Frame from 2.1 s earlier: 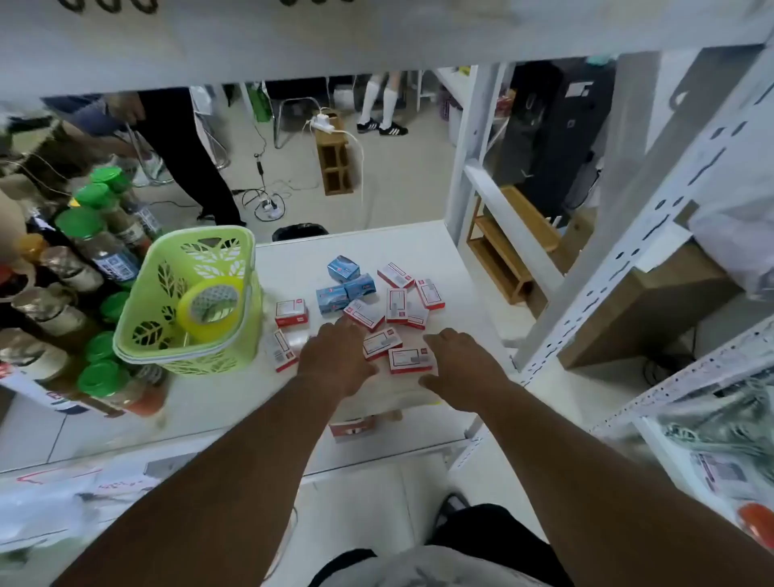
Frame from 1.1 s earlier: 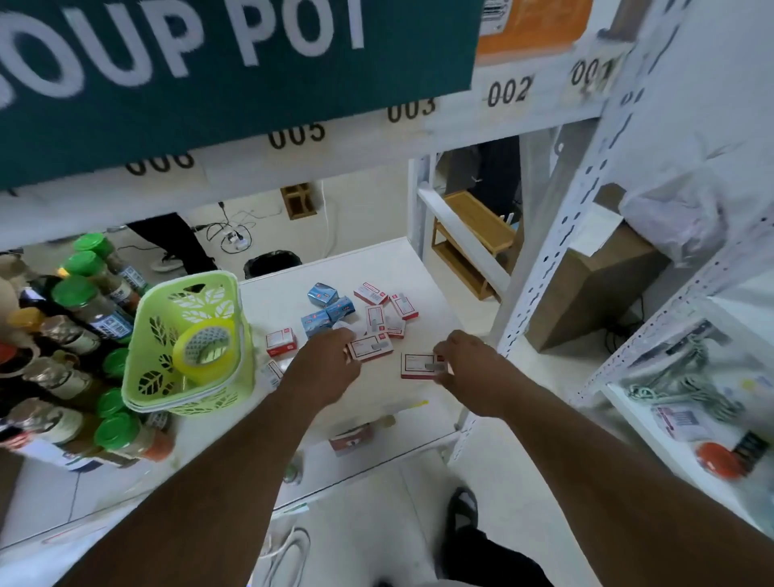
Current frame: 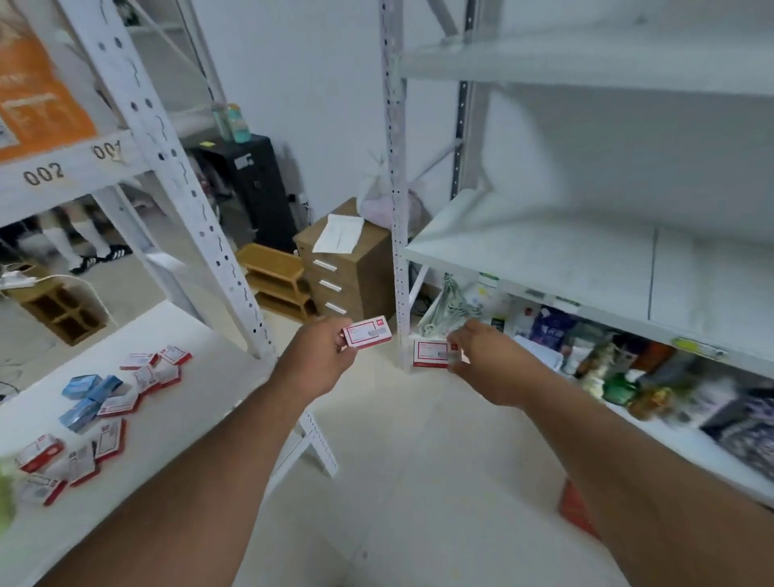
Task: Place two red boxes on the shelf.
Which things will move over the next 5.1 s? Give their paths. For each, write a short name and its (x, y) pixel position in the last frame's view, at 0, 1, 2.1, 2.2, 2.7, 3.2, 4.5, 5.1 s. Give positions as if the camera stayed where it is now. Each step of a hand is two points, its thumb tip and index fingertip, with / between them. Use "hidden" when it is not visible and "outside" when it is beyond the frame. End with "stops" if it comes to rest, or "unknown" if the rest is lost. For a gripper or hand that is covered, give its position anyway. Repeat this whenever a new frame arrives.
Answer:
small red and white box: (366, 333) (499, 194) (567, 16) (560, 16) (543, 22) (554, 29) (568, 26) (566, 28)
small red and white box: (435, 353) (567, 223) (634, 8) (620, 9) (587, 16) (583, 24) (565, 31) (563, 31)
left hand: (356, 346)/(359, 327) (480, 196)/(488, 173) (554, 16)/(559, 0) (548, 16)/(552, 1) (529, 19)/(534, 11) (543, 23)/(546, 18) (552, 30)/(556, 25) (548, 31)/(553, 25)
right hand: (448, 357)/(450, 346) (577, 225)/(582, 213) (645, 7)/(648, 4) (629, 9)/(633, 7) (593, 14)/(599, 14) (590, 21)/(591, 23) (576, 30)/(576, 24) (569, 31)/(577, 22)

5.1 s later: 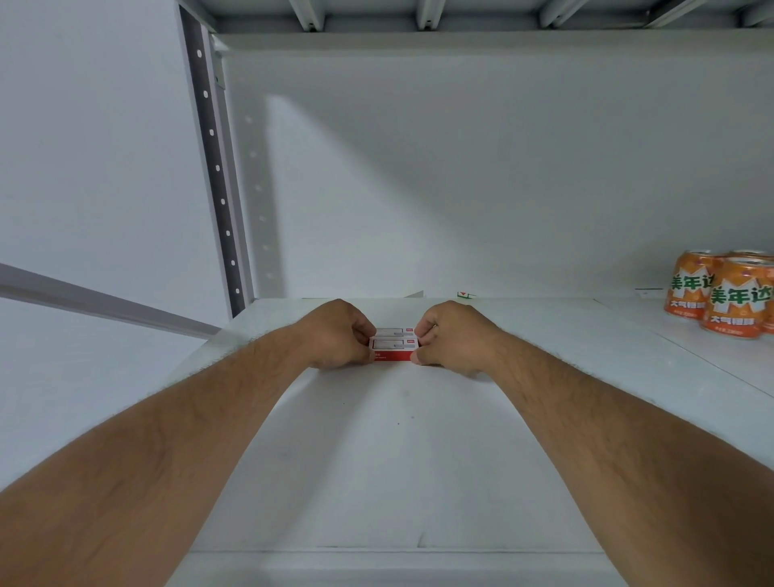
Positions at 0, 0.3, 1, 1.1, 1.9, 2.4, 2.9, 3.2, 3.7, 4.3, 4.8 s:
left hand: (374, 358)/(375, 340) (376, 359)/(371, 335) (354, 374)/(331, 330) (345, 393)/(315, 343) unknown
right hand: (411, 361)/(416, 342) (414, 360)/(420, 347) (402, 369)/(402, 335) (387, 386)/(389, 346) unknown

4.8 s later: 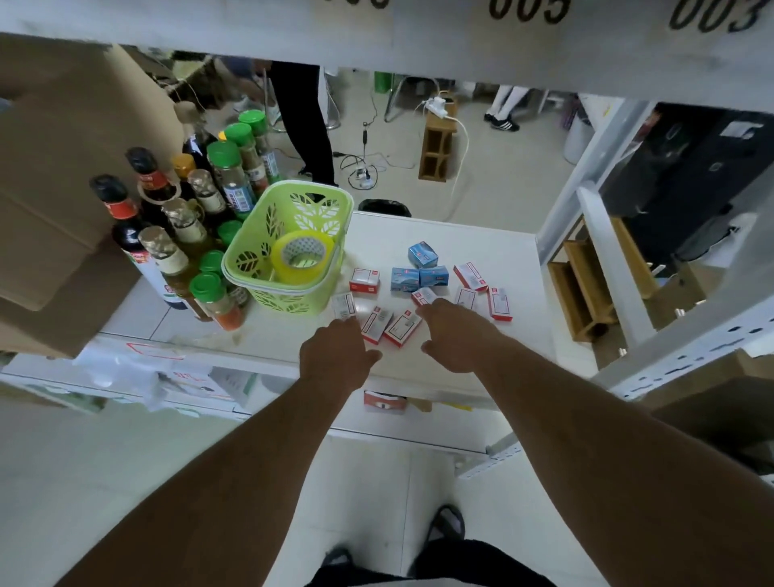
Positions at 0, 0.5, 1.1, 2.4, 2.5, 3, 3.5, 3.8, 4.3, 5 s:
small red and white box: (376, 324) (376, 324) (371, 329) (380, 330) (381, 326) (471, 357) outside hidden hidden hidden
small red and white box: (403, 326) (403, 326) (403, 340) (426, 349) (430, 350) (523, 422) outside hidden hidden hidden
left hand: (380, 346)/(354, 322) (383, 339)/(353, 320) (366, 340)/(352, 327) (366, 344)/(367, 320) (368, 341)/(369, 317) (446, 367)/(465, 333) outside unknown
right hand: (423, 342)/(418, 309) (424, 326)/(408, 313) (423, 338)/(415, 325) (442, 359)/(439, 341) (445, 360)/(446, 341) (531, 450)/(547, 422) outside unknown

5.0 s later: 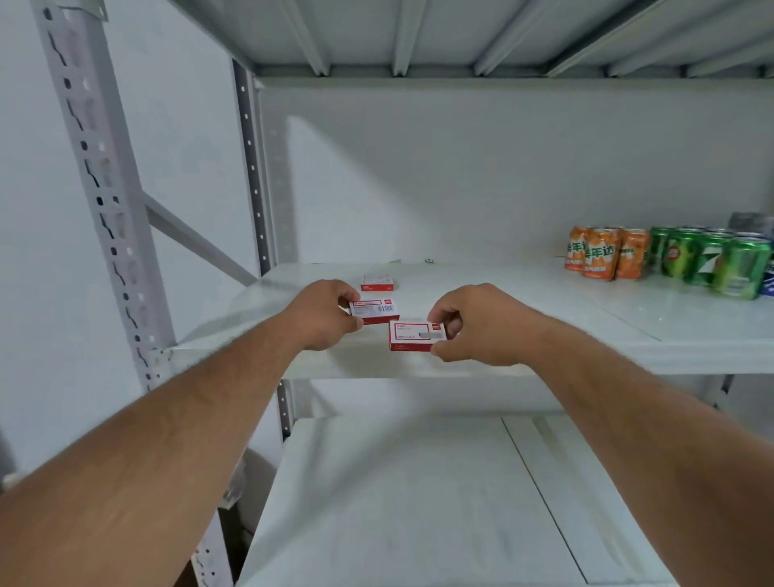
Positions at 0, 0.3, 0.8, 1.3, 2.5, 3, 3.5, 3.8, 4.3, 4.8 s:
small red and white box: (374, 311) (378, 299) (378, 295) (378, 291) stops
small red and white box: (417, 335) (415, 318) (406, 304) (394, 302) (383, 300) (380, 297) stops
left hand: (360, 320)/(357, 298) (368, 306)/(366, 289) (370, 296)/(367, 287) (370, 292)/(365, 284) (371, 303)/(361, 289) (367, 302)/(363, 288) (365, 300)/(360, 284) (364, 300)/(358, 284) (356, 301)/(369, 305) (357, 304)/(350, 284)
right hand: (433, 348)/(430, 329) (431, 325)/(426, 310) (417, 308)/(414, 296) (402, 306)/(402, 295) (393, 302)/(393, 286) (387, 301)/(397, 288) (390, 300)/(393, 288) (388, 301)/(393, 289) (406, 301)/(402, 308) (397, 297)/(399, 296)

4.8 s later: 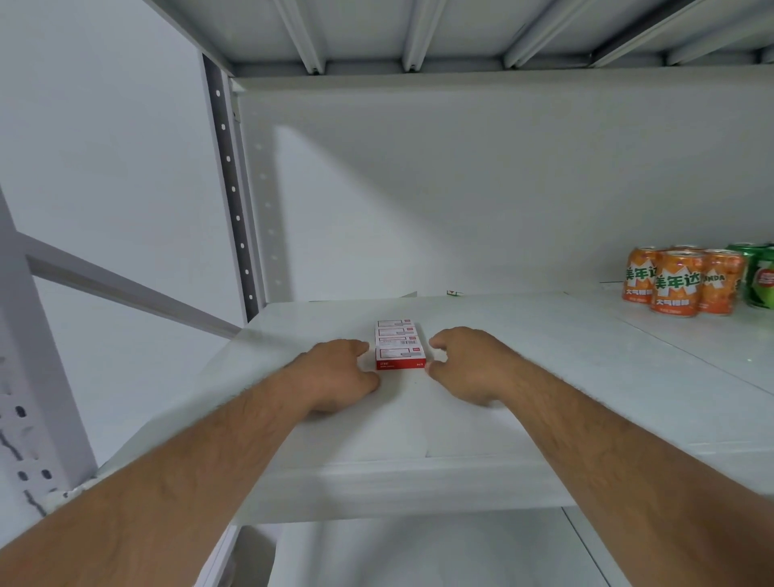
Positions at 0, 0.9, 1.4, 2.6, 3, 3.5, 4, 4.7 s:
left hand: (376, 377)/(363, 342) (375, 579)/(294, 488) unknown
right hand: (431, 363)/(430, 357) (440, 560)/(415, 456) unknown

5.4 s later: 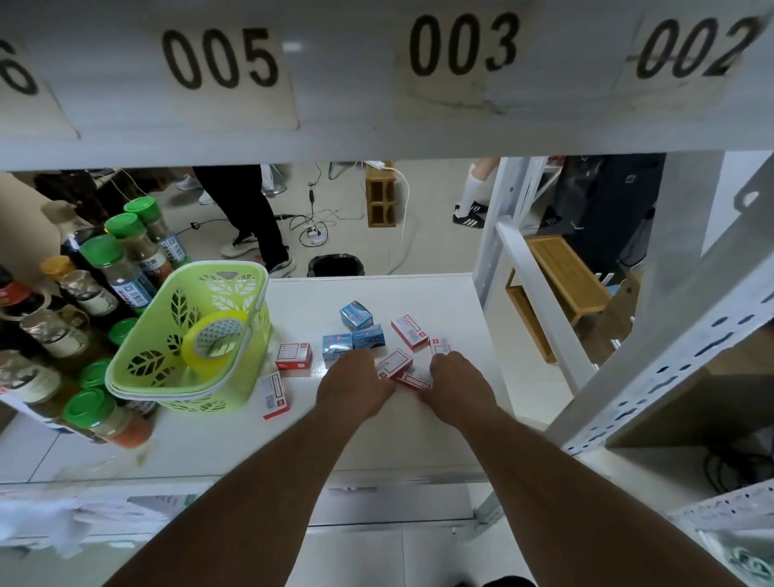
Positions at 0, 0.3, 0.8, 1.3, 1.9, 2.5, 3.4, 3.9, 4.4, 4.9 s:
small red and white box: (393, 364) (393, 366) (371, 355) (408, 388) outside hidden hidden hidden hidden hidden
small red and white box: (414, 379) (416, 379) (426, 380) (487, 446) hidden hidden hidden hidden hidden hidden
left hand: (390, 378)/(371, 364) (393, 384)/(371, 364) (363, 370)/(354, 349) (387, 416)/(390, 373) outside unknown
right hand: (409, 385)/(426, 373) (418, 388)/(430, 377) (432, 398)/(444, 376) (495, 486)/(515, 468) unknown

